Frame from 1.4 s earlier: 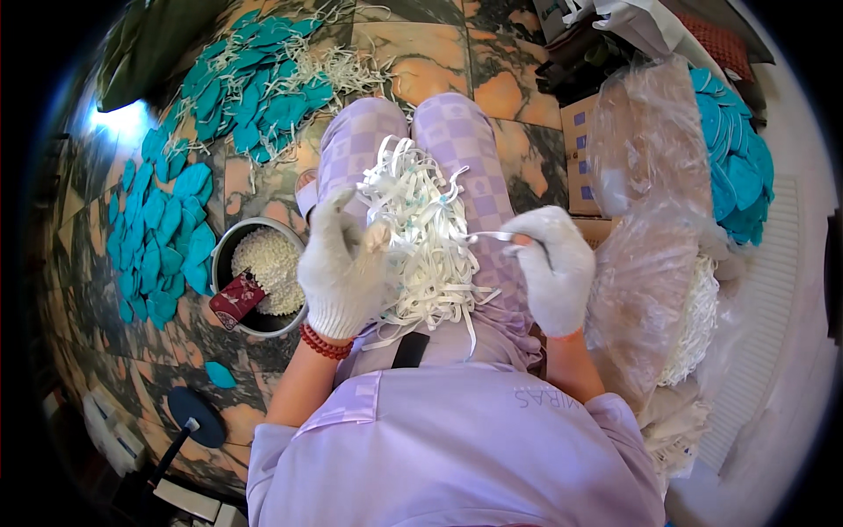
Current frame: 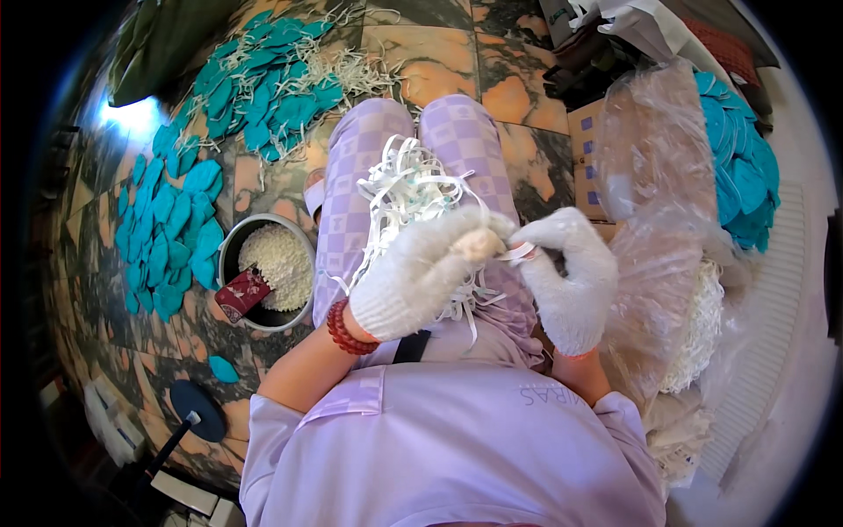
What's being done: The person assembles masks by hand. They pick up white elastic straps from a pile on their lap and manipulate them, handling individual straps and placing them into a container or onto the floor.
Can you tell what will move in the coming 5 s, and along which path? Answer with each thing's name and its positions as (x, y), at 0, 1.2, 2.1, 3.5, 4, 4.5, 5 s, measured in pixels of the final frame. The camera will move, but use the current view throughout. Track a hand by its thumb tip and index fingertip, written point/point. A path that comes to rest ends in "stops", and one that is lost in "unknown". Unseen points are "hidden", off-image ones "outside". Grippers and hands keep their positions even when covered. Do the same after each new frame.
bunch of white elastic straps: (516, 252) (533, 324) (553, 294) (538, 296) (564, 263) (576, 261) (531, 280)
left hand: (485, 237)/(497, 244) (471, 359)/(462, 368) (461, 304)/(474, 319) (518, 323)/(509, 305) (445, 309)/(431, 336) (366, 214)/(397, 218) (514, 301)/(512, 282)
right hand: (526, 250)/(523, 239) (663, 236)/(646, 278) (746, 295)/(721, 318) (540, 300)/(533, 291) (633, 247)/(618, 260) (595, 263)/(584, 258) (530, 292)/(526, 295)

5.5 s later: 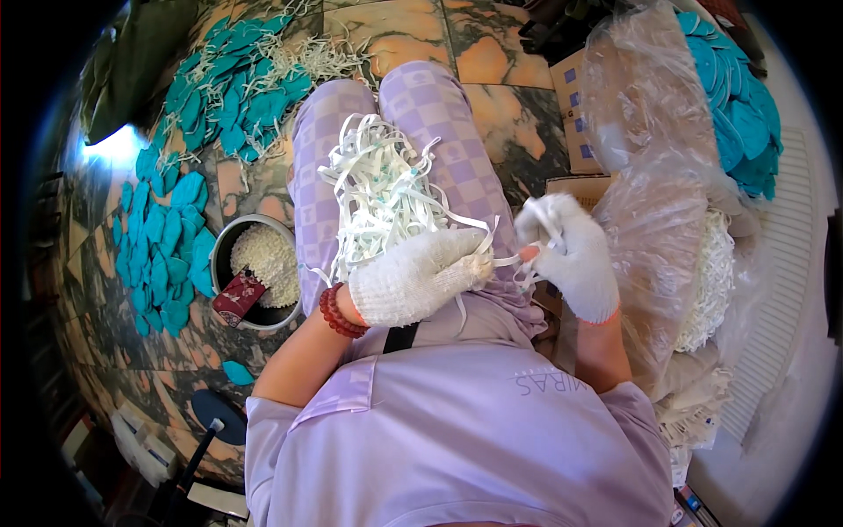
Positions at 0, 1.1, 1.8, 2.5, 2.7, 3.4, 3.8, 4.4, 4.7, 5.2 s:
bunch of white elastic straps: (524, 250) (603, 247) (490, 260) (565, 259) (498, 248) (732, 236) (710, 231) (683, 227) (675, 213) (657, 223)
left hand: (488, 270)/(480, 274) (424, 312)/(423, 328) (410, 273)/(410, 295) (478, 304)/(461, 304) (467, 285)/(458, 310) (299, 283)/(313, 299) (259, 255)/(255, 245) (268, 222)/(267, 225) (275, 223)/(272, 225) (292, 202)/(287, 204)
right hand: (523, 248)/(525, 222) (717, 203)/(706, 235) (489, 274)/(489, 261) (654, 238)/(628, 251) (519, 266)/(524, 254) (737, 227)/(723, 225) (754, 254)/(759, 246) (705, 207)/(701, 207) (752, 227)/(753, 223) (687, 229)/(687, 213)

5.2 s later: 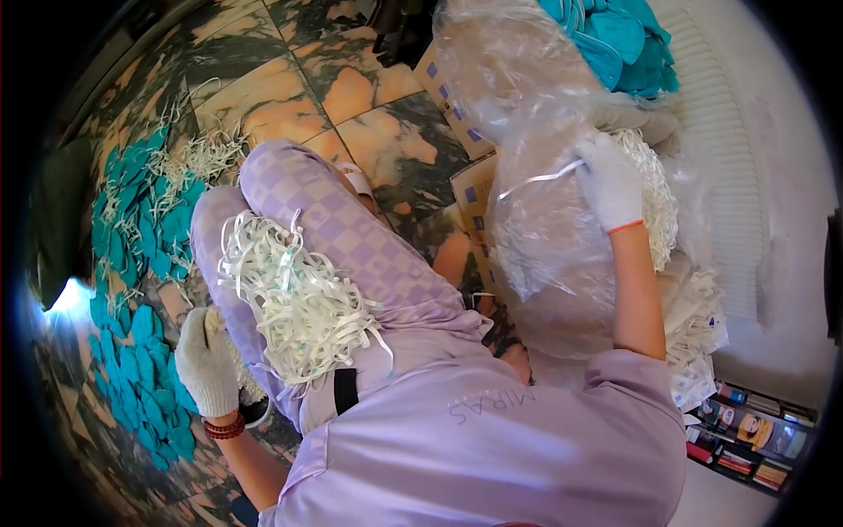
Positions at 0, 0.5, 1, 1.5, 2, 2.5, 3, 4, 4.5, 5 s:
bunch of white elastic straps: hidden hidden (307, 236) (325, 269) (339, 312) (333, 311) (336, 310) (368, 335) (382, 260) (330, 277)
left hand: (214, 316)/(212, 319) (232, 305)/(227, 307) (265, 318)/(260, 311) (298, 306)/(263, 257) (338, 332)/(357, 344) (328, 330)/(352, 332) (354, 346)/(362, 338) (341, 334)/(354, 335) (264, 330)/(292, 327) (197, 358)/(229, 367)
right hand: (593, 163)/(586, 147) (639, 157)/(640, 144) (320, 242)/(327, 230) (343, 286)/(337, 275) (369, 222)/(348, 227) (358, 279)/(325, 230) (357, 251)/(372, 293) (491, 206)/(474, 264) (403, 206)/(384, 188) (331, 274)/(343, 257)

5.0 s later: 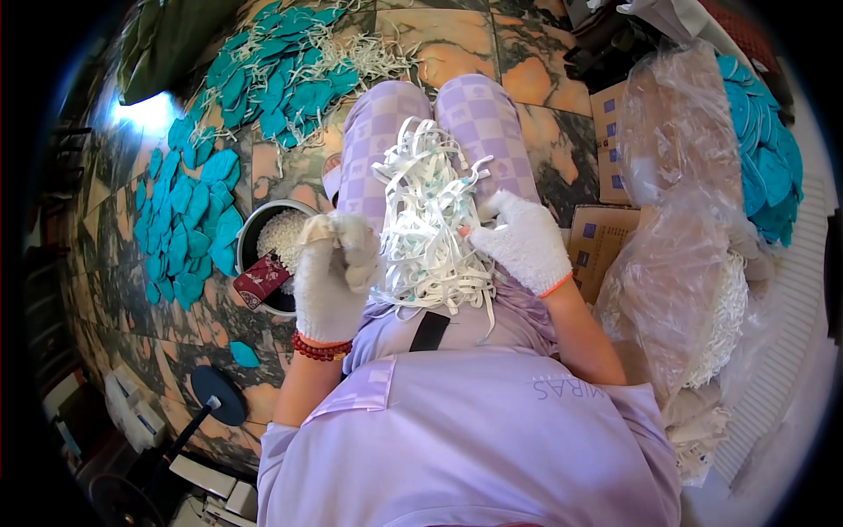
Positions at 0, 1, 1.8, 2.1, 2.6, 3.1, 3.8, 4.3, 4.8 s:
bunch of white elastic straps: (472, 227) (610, 284) (501, 269) (524, 265) (590, 244) (611, 234) (522, 263) (638, 273) hidden
left hand: (314, 217)/(345, 247) (528, 325)/(508, 298) (475, 283)/(468, 284) (485, 289)/(480, 292) (448, 333)/(444, 344) (419, 345)/(404, 367) (445, 265)/(463, 277) (447, 269)/(467, 284) (274, 233)/(289, 221)
right hand: (476, 225)/(491, 218) (678, 285)/(638, 274) (492, 286)/(481, 236) (526, 244)/(511, 264) (696, 177)/(691, 211) (711, 169)/(708, 190) (616, 155)/(596, 220) (786, 252)/(778, 229) unknown

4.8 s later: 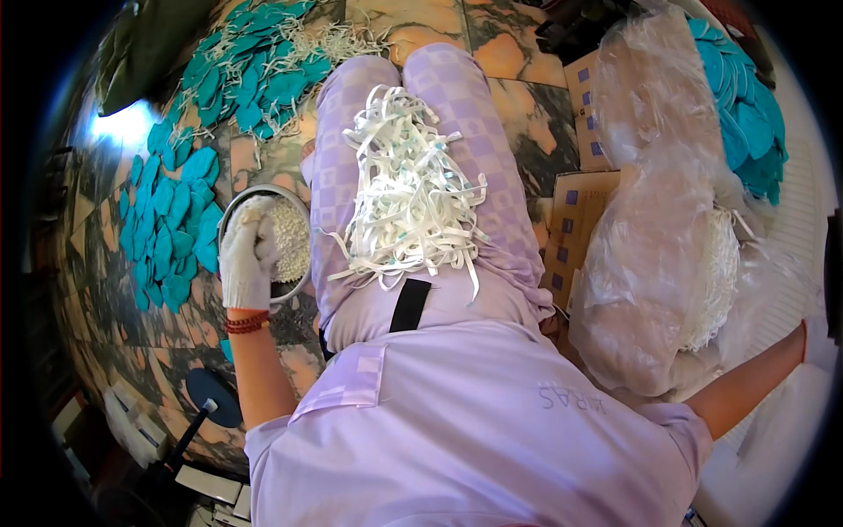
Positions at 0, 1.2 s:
left hand: (252, 212)/(266, 200) (461, 229)/(460, 183)

